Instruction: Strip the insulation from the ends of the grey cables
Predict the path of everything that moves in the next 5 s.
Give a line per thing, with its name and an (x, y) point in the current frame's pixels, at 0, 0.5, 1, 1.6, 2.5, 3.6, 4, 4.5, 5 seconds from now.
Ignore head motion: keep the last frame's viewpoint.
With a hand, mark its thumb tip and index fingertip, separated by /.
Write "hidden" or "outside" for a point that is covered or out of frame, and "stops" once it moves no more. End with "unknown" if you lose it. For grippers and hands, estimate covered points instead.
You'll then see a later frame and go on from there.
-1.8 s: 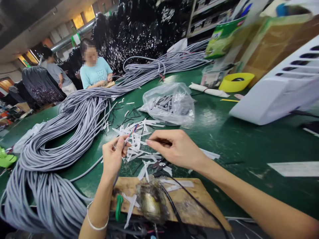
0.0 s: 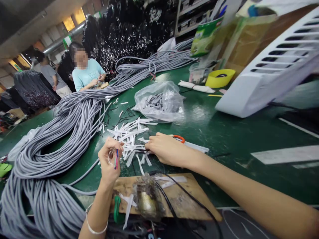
grey cable with exposed coloured wires: (113, 154) (120, 154) (123, 155) (135, 148) (127, 144) (132, 145) (134, 148) (135, 147) (129, 144)
orange-handled scissors: (174, 139) (174, 139) (174, 139) (174, 139) (162, 144) (158, 141) (158, 140) (156, 143) (153, 153)
black metal snips: (146, 152) (143, 145) (142, 136) (155, 134) (159, 169) stops
left hand: (122, 146)/(121, 152) (126, 153)/(129, 164) (129, 150)/(133, 148) (142, 149)/(144, 159) (131, 145)/(129, 140) (133, 147)/(137, 141) (136, 148)/(141, 149) (137, 147)/(139, 148) (128, 146)/(133, 138)
right hand: (156, 150)/(153, 154) (135, 143)/(132, 148) (141, 137)/(142, 146) (138, 133)/(141, 149) (151, 129)/(154, 131) (143, 135)/(142, 136) (143, 137)/(143, 141) (138, 144)/(142, 148) (137, 155)/(142, 158)

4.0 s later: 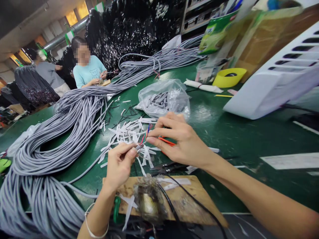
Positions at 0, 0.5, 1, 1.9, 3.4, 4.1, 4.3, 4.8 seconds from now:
grey cable with exposed coloured wires: (137, 147) (138, 147) (131, 143) (127, 142) (130, 155) (135, 153) stops
orange-handled scissors: (163, 140) (160, 143) (158, 154) (173, 143) stops
left hand: (139, 148)/(144, 149) (141, 147)/(141, 148) (130, 146)/(136, 138) (128, 140)/(131, 140) (128, 136)/(129, 148) (127, 137)/(134, 146) (123, 135)/(131, 144) (116, 134)/(120, 139)
right hand: (147, 137)/(147, 141) (142, 144)/(145, 148) (141, 155)/(145, 159) (134, 146)/(138, 134) (134, 168)/(142, 178) (132, 145)/(142, 153) (135, 146)/(146, 156) (137, 146)/(143, 156)

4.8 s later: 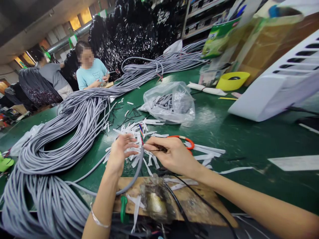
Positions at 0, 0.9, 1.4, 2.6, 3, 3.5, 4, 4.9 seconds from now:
grey cable with exposed coloured wires: (142, 151) (136, 148) (139, 153) (140, 146) (134, 147) (145, 145) (138, 150) (130, 156)
orange-handled scissors: (179, 141) (179, 141) (179, 141) (179, 141) (179, 141) hidden hidden (170, 145)
left hand: (124, 133)/(127, 138) (137, 138)/(144, 141) (133, 139)/(138, 151) (146, 141)/(146, 147) (135, 136)/(138, 136) (152, 144)/(151, 144) (139, 138)/(140, 142) (134, 142)/(130, 143)
right hand: (145, 145)/(150, 155) (156, 132)/(155, 139) (143, 147)/(139, 146) (159, 134)/(154, 136) (166, 129)/(161, 131) (152, 137)/(153, 141) (150, 139)/(157, 149) (171, 143)/(166, 141)

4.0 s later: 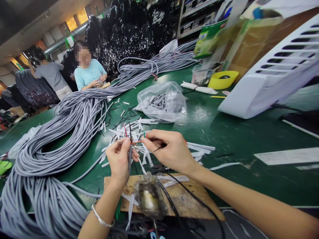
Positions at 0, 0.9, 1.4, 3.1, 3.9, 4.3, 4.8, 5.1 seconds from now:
grey cable with exposed coloured wires: (131, 149) (124, 156) (121, 148) (75, 219) hidden hidden hidden hidden
grey cable: (95, 163) (95, 163) (95, 163) (95, 163) (95, 163) (92, 156) (117, 134) (129, 142)
orange-handled scissors: hidden (164, 144) (157, 131) (154, 146) (161, 142) (160, 141) (163, 138) (165, 135)
left hand: (131, 138)/(133, 142) (128, 142)/(123, 143) (127, 141)/(124, 145) (76, 213)/(83, 208) (105, 206)/(107, 203) (88, 164)/(87, 165) (121, 136)/(119, 128) (131, 143)/(132, 141)
right hand: (142, 139)/(149, 148) (165, 142)/(160, 140) (160, 133)/(155, 132) (150, 146)/(155, 145) (165, 141)/(160, 144) (162, 143)/(157, 142) (159, 142)/(156, 142) (148, 138)/(145, 141)

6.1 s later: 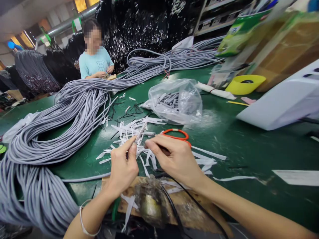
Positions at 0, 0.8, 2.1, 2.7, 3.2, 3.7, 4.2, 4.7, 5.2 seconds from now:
small thin dark blade: (159, 146) (154, 152) (157, 148) (157, 150) (157, 148) stops
left hand: (134, 145)/(140, 136) (138, 148)/(146, 142) (138, 146)/(140, 142) (135, 144)/(140, 152) (136, 145)/(141, 146) (134, 142)/(135, 142) (137, 145)/(138, 143) (131, 144)/(135, 143) (129, 143)/(135, 150)
right hand: (147, 140)/(150, 152) (146, 146)/(142, 150) (145, 142)/(147, 154) (145, 142)/(144, 149) (145, 144)/(146, 155) (143, 140)/(144, 149) (143, 142)/(144, 151) (145, 154)/(140, 160) (144, 141)/(143, 147)

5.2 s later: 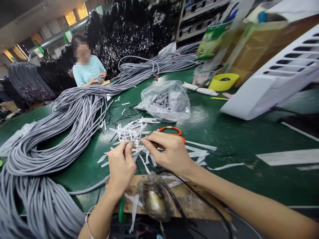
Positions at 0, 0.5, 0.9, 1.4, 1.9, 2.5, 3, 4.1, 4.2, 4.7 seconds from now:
grey cable: (133, 142) (138, 143) (138, 143) (127, 138) (127, 139) (137, 143) (139, 145) (132, 139) (136, 141) (132, 142)
small thin dark blade: (154, 145) (155, 149) (154, 149) (158, 140) (161, 167) (154, 149) (155, 154) (148, 140) (152, 136) (155, 145)
left hand: (129, 144)/(136, 150) (133, 144)/(138, 153) (137, 145)/(142, 145) (134, 140)/(127, 138) (126, 140)/(130, 144) (134, 143)/(139, 150) (137, 147)/(140, 147) (135, 142)/(133, 141) (137, 143)/(136, 146) (133, 145)/(132, 142)
right hand: (143, 140)/(142, 147) (142, 143)/(141, 150) (142, 144)/(142, 153) (145, 138)/(146, 143) (145, 156)/(143, 157) (141, 143)/(142, 151) (144, 148)/(141, 152) (134, 141)/(135, 138) (138, 136)/(139, 141) (141, 139)/(141, 149)

